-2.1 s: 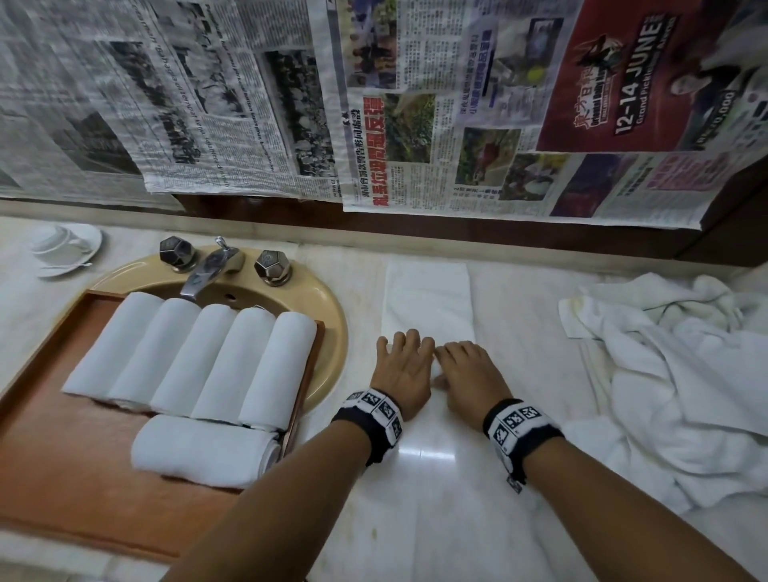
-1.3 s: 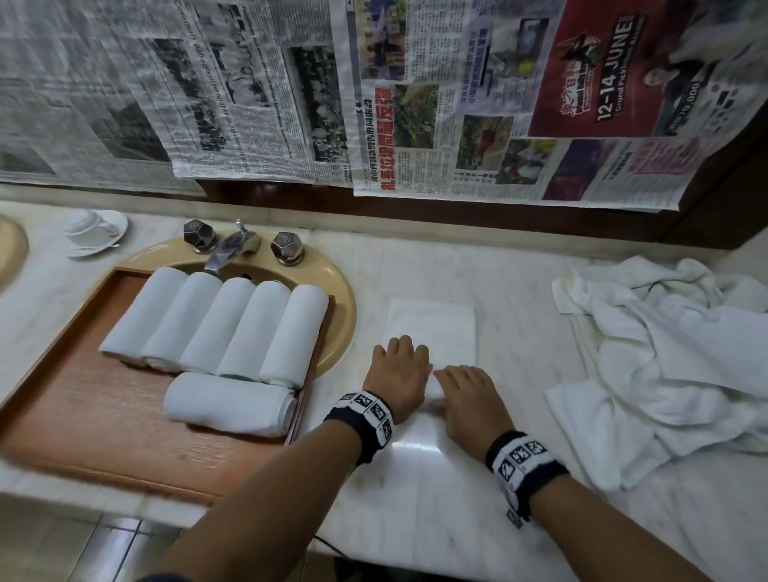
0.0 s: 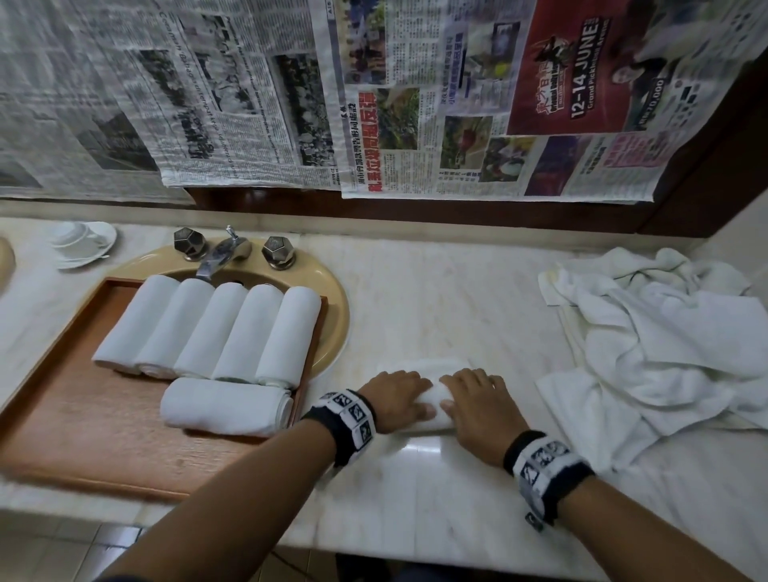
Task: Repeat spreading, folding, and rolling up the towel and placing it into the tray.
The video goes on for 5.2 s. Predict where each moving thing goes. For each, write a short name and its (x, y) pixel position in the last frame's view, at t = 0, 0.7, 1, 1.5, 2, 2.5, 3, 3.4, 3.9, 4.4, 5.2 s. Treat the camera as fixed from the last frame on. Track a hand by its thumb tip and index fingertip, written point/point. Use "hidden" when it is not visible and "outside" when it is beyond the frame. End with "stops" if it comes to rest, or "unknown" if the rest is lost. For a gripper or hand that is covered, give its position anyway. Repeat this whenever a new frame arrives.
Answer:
white hand towel, rolled up: (434, 394) (436, 404) (426, 405) (419, 381) (393, 351) (153, 329) (104, 396) (98, 400) (118, 395) (108, 396) (108, 396)
left hand: (434, 407)/(427, 391) (436, 419)/(421, 395) (433, 394)/(420, 393) (393, 349)/(379, 359) (409, 346)/(383, 362) (179, 360)/(163, 311) (116, 422)/(138, 374) (115, 398)/(109, 350) (84, 365)/(97, 355) (190, 369)/(196, 335) (480, 354)/(474, 323)
right hand: (447, 401)/(443, 382) (442, 404)/(443, 393) (452, 413)/(436, 388) (421, 404)/(432, 366) (402, 411)/(413, 355) (196, 406)/(213, 367) (192, 418)/(216, 374) (197, 415)/(214, 375) (199, 413)/(230, 368) (248, 394)/(271, 366) (627, 312)/(665, 290)

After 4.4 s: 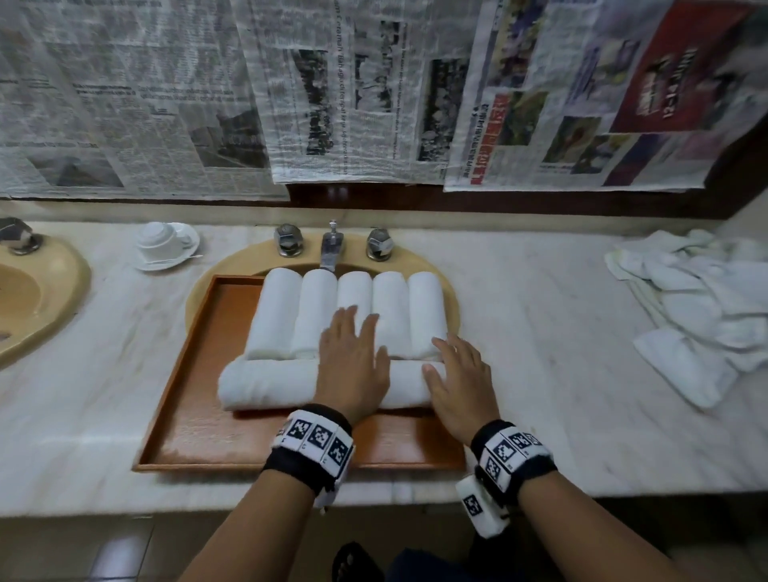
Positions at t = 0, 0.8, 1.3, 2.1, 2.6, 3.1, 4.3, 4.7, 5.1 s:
white hand towel with a small stain: (684, 306) (683, 302) (695, 299) (679, 305) (590, 304) (559, 326) (698, 104) outside (634, 160)
left hand: (383, 345)/(375, 314) (578, 324)/(564, 298) (583, 314)/(568, 290) (581, 315)/(568, 291) (543, 249)/(547, 265) (589, 350)/(566, 318) outside outside outside
right hand: (428, 365)/(434, 341) (697, 278)/(721, 259) (715, 251)/(722, 259) (692, 295)/(692, 303) (615, 254)/(607, 263) (580, 317)/(574, 289) outside outside outside

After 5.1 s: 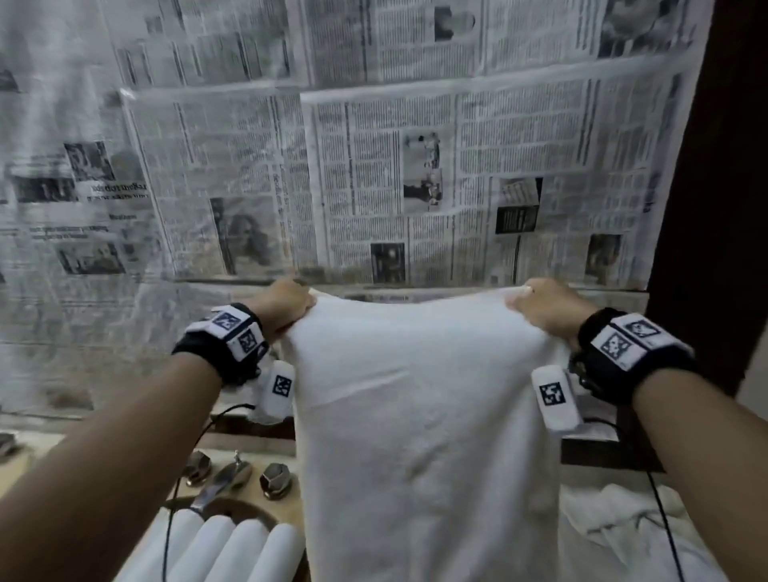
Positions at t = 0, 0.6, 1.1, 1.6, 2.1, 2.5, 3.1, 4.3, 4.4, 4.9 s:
white hand towel with a small stain: (426, 432) (426, 575) outside outside outside outside outside outside outside outside
left hand: (311, 301)/(309, 305) (355, 470)/(353, 472) (408, 515)/(410, 490) outside/(386, 553) outside (340, 577)/(319, 563) outside outside outside outside
right hand: (504, 297)/(513, 305) (489, 467)/(501, 460) (454, 522)/(462, 498) outside outside outside outside outside outside outside

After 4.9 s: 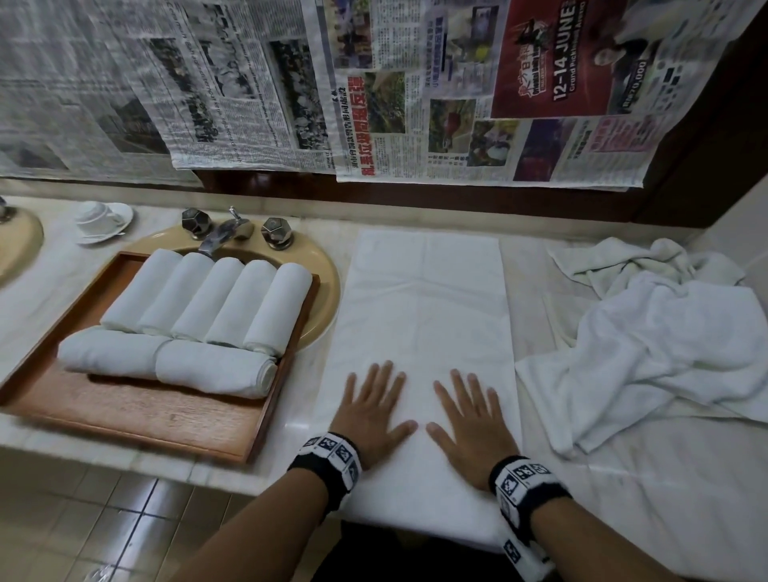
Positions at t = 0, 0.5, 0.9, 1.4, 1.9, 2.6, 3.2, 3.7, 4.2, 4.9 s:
white hand towel with a small stain: (424, 372) (425, 357) (421, 341) (422, 327) (424, 318) (447, 339) (429, 349) (408, 323) (402, 330) (400, 314)
left hand: (411, 421)/(398, 373) (394, 355)/(373, 321) (406, 307)/(389, 280) (397, 269)/(379, 246) (416, 259)/(409, 238) (448, 286)/(440, 268) (528, 323)/(507, 329) (481, 276)/(479, 281) (371, 272)/(371, 286) (360, 262)/(362, 269)
right hand: (433, 421)/(440, 380) (450, 356)/(474, 328) (442, 307)/(460, 284) (453, 277)/(465, 258) (439, 265)/(443, 244) (496, 267)/(504, 250) (514, 264)/(516, 262) (486, 228)/(489, 219) (421, 233)/(421, 226) (416, 228)/(409, 227)

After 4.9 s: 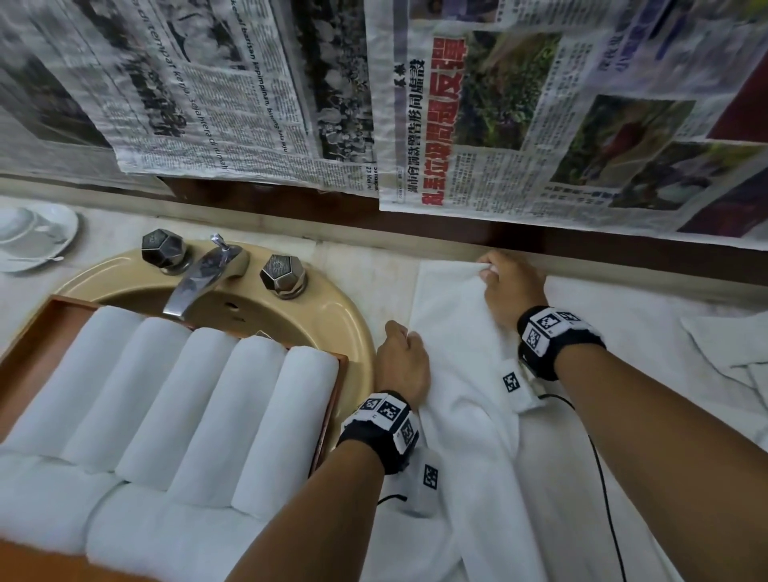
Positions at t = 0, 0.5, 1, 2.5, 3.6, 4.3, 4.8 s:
white hand towel with a small stain: (466, 414) (462, 440) (453, 507) (454, 546) (440, 489) (461, 493) (469, 463)
left hand: (408, 330)/(410, 338) (428, 335)/(441, 299) (404, 472)/(396, 438) (396, 486)/(379, 512) (450, 379)/(430, 333) (448, 483)/(457, 421) (479, 365)/(479, 316)
right hand: (489, 273)/(477, 270) (487, 327)/(492, 293) (488, 518)/(499, 526) outside (488, 479)/(545, 445) (484, 494)/(501, 431) (507, 361)/(516, 320)

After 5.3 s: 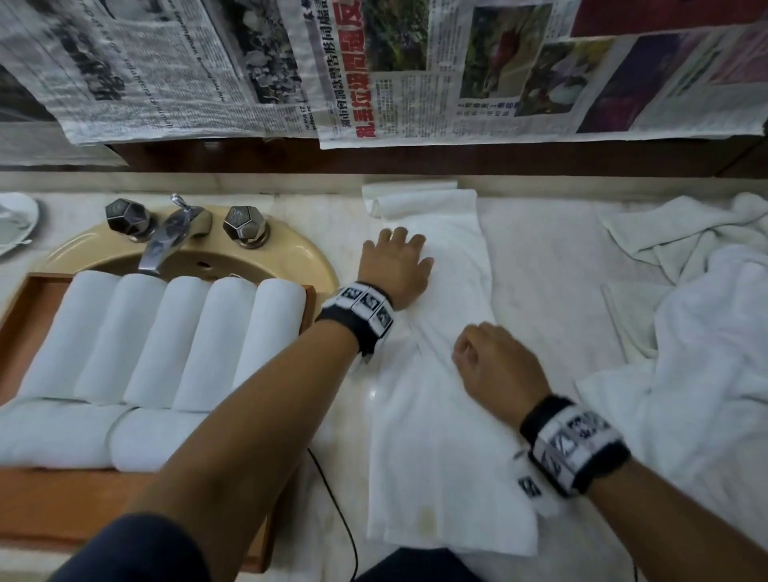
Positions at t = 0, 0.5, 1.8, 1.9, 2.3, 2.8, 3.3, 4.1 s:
white hand towel with a small stain: (434, 366) (443, 380) (431, 408) (431, 408) (429, 396) (421, 389) (425, 373) (436, 324)
left hand: (427, 260)/(418, 240) (390, 440)/(360, 429) (379, 432)/(376, 451) (378, 431)/(375, 450) (400, 393)/(375, 405) (364, 379)/(344, 352) (426, 344)/(424, 304) (433, 265)/(422, 231)
right hand: (461, 355)/(464, 358) (428, 472)/(444, 454) (448, 564)/(446, 554) (431, 548)/(437, 527) (439, 452)/(445, 399) (443, 396)/(464, 350) (435, 355)/(446, 310) (402, 389)/(406, 337)

